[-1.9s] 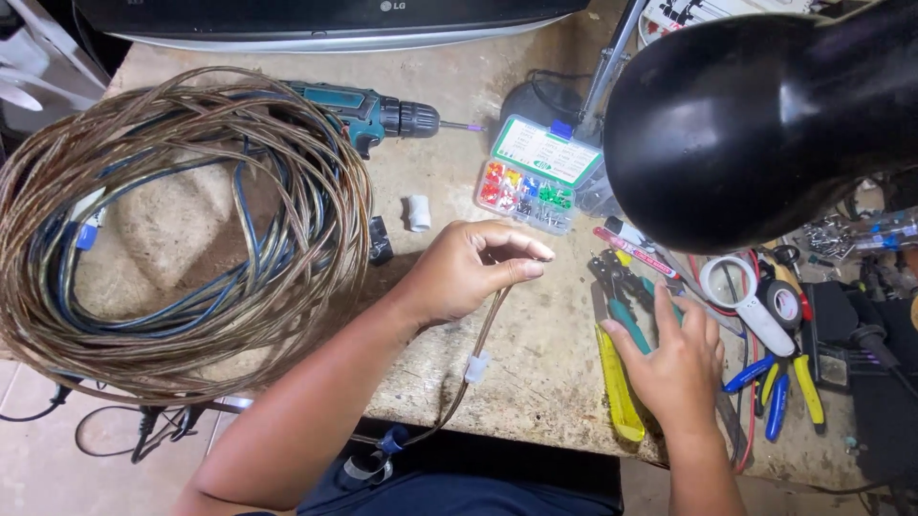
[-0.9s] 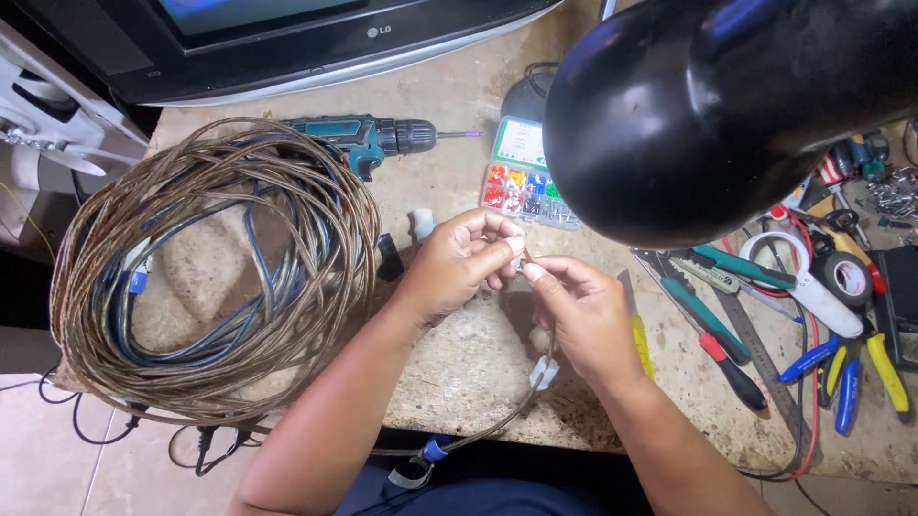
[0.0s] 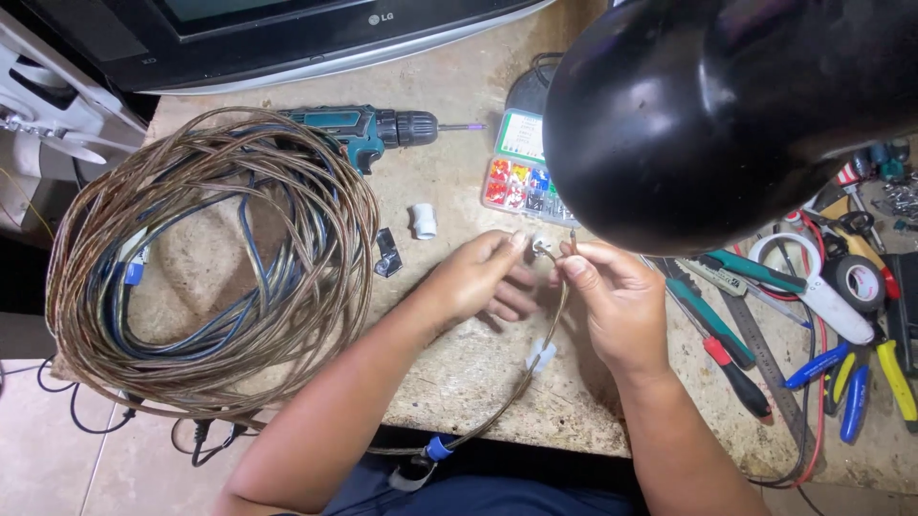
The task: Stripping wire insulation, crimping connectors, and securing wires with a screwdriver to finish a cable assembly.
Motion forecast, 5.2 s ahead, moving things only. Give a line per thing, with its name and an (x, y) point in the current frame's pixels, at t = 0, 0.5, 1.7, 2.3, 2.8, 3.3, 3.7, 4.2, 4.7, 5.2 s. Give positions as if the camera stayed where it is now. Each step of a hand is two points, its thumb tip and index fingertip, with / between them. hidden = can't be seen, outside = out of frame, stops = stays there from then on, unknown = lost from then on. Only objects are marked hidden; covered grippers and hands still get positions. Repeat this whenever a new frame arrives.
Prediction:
brown speaker cable: (555, 318) (577, 333) (569, 346) (550, 345) (552, 346) (547, 349) (537, 347) (534, 344) (542, 344) (548, 339)
white connector insert: (536, 248) (528, 220) (536, 243) (533, 237) (537, 236) (535, 243) (533, 243) (530, 241) (536, 240) (531, 251)
left hand: (517, 230)/(525, 246) (524, 222)/(534, 199) (528, 232)/(542, 205) (528, 238)/(531, 204) (531, 240)/(535, 203) (531, 248)/(532, 210) (531, 246)/(528, 205) (527, 244)/(523, 203) (530, 240)/(526, 197) (527, 240)/(527, 206)
right hand: (564, 259)/(565, 245) (569, 255)/(574, 246) (561, 271)/(568, 263) (562, 266)/(565, 259) (566, 264)/(569, 258) (568, 265)/(568, 257) (563, 270)/(563, 263) (561, 264)/(561, 256) (560, 261)/(562, 252) (555, 259)/(564, 250)

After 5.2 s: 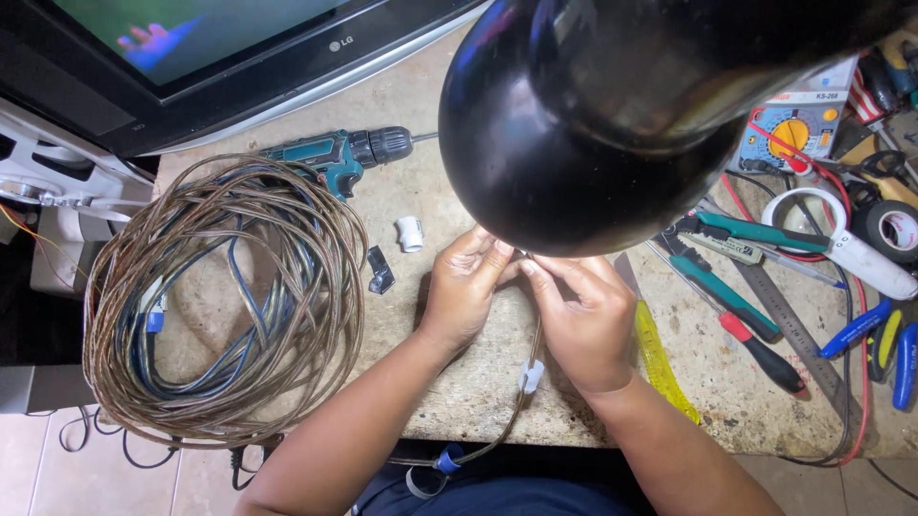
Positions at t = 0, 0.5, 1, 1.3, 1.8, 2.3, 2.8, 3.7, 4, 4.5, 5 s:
brown speaker cable: (536, 341) (542, 341) (521, 334) (517, 339) (518, 344) (518, 342) (518, 342) (524, 339) stops
white connector insert: (514, 252) (518, 247) (521, 243) (526, 249) (532, 253) stops
red and black screwdriver: (740, 330) (740, 330) (740, 330) (731, 337) (716, 354) (690, 354) (689, 354) (700, 329) (700, 332) (692, 323) (672, 315)
left hand: (507, 242)/(504, 206) (521, 255)/(516, 217) (526, 263)/(519, 205) (523, 272)/(539, 223) (517, 272)/(543, 230) (520, 272)/(544, 234) (519, 275)/(543, 234) (525, 280)/(545, 236) stops
right hand: (527, 261)/(534, 250) (520, 274)/(544, 269) (695, 325)/(726, 307) (740, 366)/(754, 334) (736, 376)/(745, 337) (708, 372)/(708, 342) (709, 379)/(710, 342) (717, 340)/(720, 312) (716, 331)/(703, 323) (701, 330)/(706, 298) (705, 330)/(695, 314)

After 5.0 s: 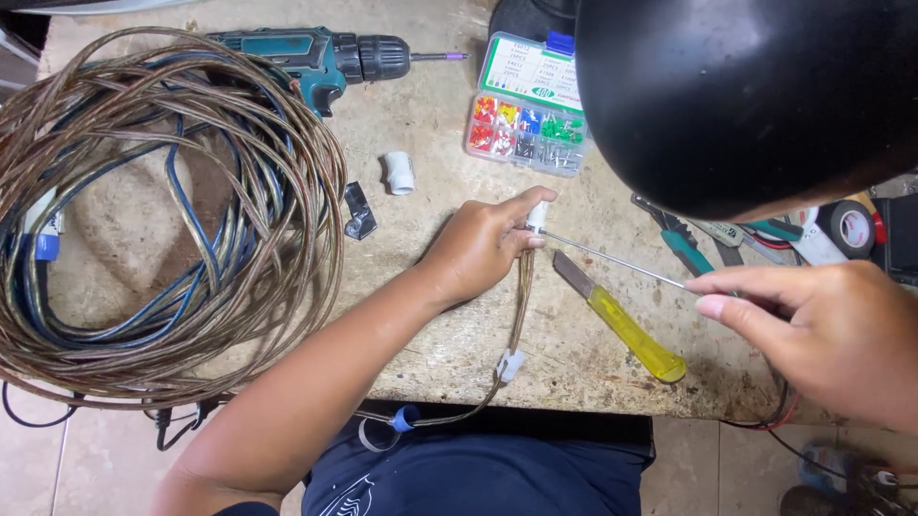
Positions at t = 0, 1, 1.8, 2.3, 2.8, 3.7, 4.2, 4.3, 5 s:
white connector insert: (538, 216) (544, 217) (534, 214) (537, 224) (532, 217) (533, 217) (535, 214) (534, 215) (518, 201)
red and black screwdriver: (697, 290) (699, 271) (686, 275) (681, 278) (667, 251) (650, 256) (654, 255) (652, 256) (704, 295)
left hand: (532, 242)/(553, 193) (539, 229)/(561, 191) (539, 212)/(550, 190) (545, 229)/(554, 205) (540, 212)/(546, 193) (543, 213)/(548, 196) (543, 210)/(549, 194) (542, 210)/(549, 193) (530, 175)/(519, 176)
right hand: (710, 306)/(697, 290) (734, 295)/(702, 261) (713, 302)/(691, 270) (706, 300)/(672, 273) (661, 265)/(671, 235) (655, 267)/(653, 254) (666, 245)/(660, 253) (667, 248)/(658, 258) (628, 247)/(656, 217)

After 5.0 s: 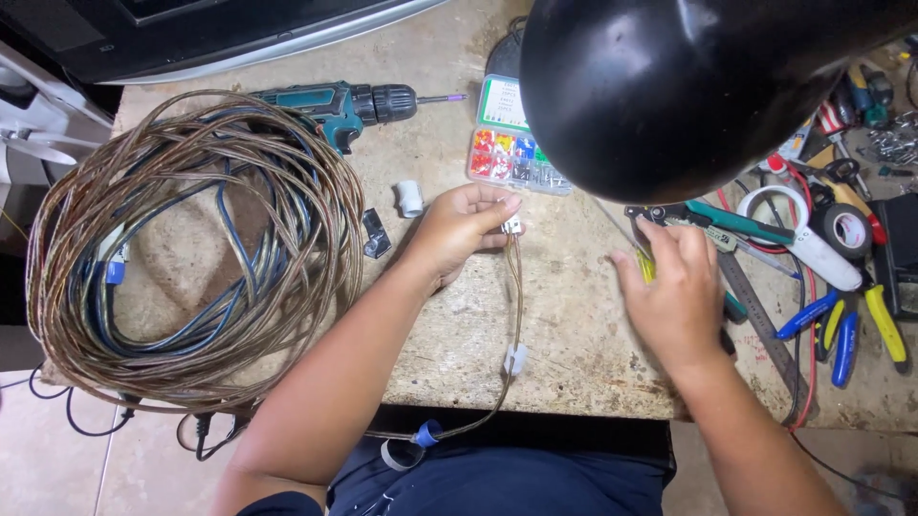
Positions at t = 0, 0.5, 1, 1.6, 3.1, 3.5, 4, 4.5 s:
brown speaker cable: (516, 301) (527, 313) (510, 307) (491, 310) (462, 308) stops
yellow utility knife: (647, 268) (647, 268) (647, 268) (647, 268) (664, 275) (671, 273) (642, 260) (559, 215)
left hand: (519, 195)/(512, 197) (514, 189)/(508, 190) (507, 190)/(499, 191) (539, 247)/(540, 237) (490, 242)/(487, 227) (492, 238)/(488, 232) (483, 239)/(490, 226) (481, 226)/(489, 213)
right hand: (617, 257)/(640, 228) (518, 256)/(526, 261) (530, 249)/(534, 248) (546, 230)/(541, 231) (664, 297)/(678, 278) (676, 290)/(682, 278) (648, 257)/(623, 254) (559, 237)/(553, 232)

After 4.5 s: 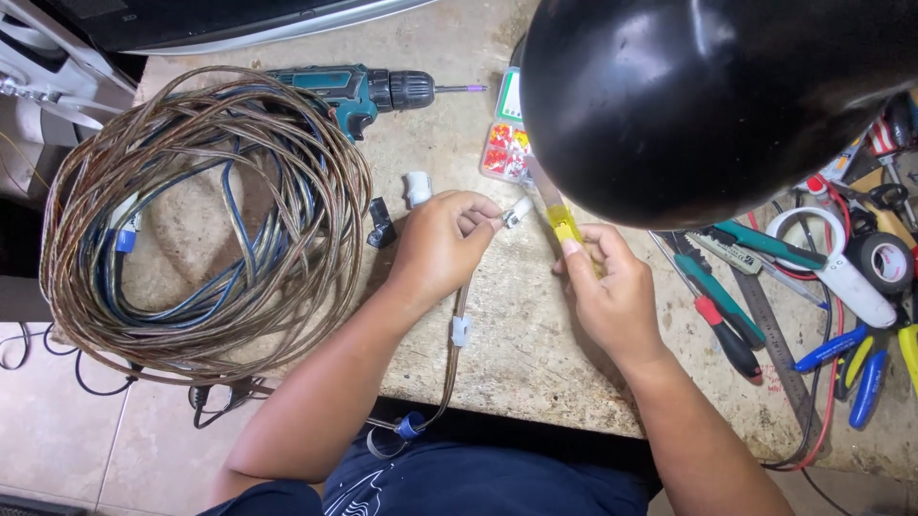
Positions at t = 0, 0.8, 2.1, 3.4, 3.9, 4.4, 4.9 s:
brown speaker cable: (462, 301) (456, 339) (449, 353) (436, 368) (432, 370) (437, 364) (436, 353)
white connector insert: (518, 212) (517, 210) (503, 215) (520, 230) (524, 235) (532, 234) (548, 235)
yellow utility knife: (564, 225) (536, 243) (527, 245) (534, 238) (537, 242) (545, 241) (617, 233)
left hand: (487, 226)/(497, 213) (501, 215)/(502, 213) (492, 203)/(496, 203) (507, 216)/(516, 212) (511, 220)/(520, 222) (520, 217)/(528, 220) (533, 234)/(538, 238)
right hand: (568, 244)/(562, 238) (549, 263)/(548, 237) (547, 267)/(543, 238) (548, 262)/(545, 232) (550, 264)/(547, 236) (550, 263)/(551, 235) (605, 270)/(608, 261)

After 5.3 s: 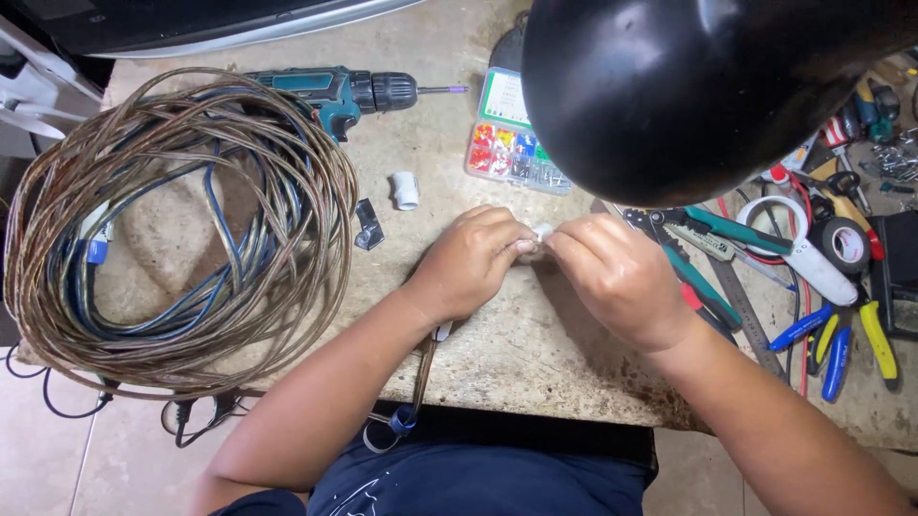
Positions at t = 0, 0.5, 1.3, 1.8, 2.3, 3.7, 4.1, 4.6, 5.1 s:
brown speaker cable: (429, 353) (425, 378) (423, 403) (419, 416) (422, 411) (440, 390) (585, 444) (440, 412) (450, 407)
white connector insert: (542, 234) (551, 248) (563, 272) (571, 289) (574, 284) (570, 309) (554, 294) (532, 273) (542, 272)
left hand: (529, 241)/(534, 246) (541, 256)/(545, 260) (563, 276)/(565, 270) (564, 277)/(565, 271) (567, 290)/(566, 278) (565, 301)/(565, 308) (583, 442)/(589, 442) (527, 291)/(532, 279) (531, 291)/(540, 284)
right hand: (551, 243)/(554, 243) (556, 263)/(554, 262) (578, 277)/(586, 299) (596, 269)/(583, 308) (586, 295)/(584, 288) (590, 309)/(576, 302) (633, 454)/(623, 437) (616, 275)/(619, 232) (559, 287)/(554, 285)

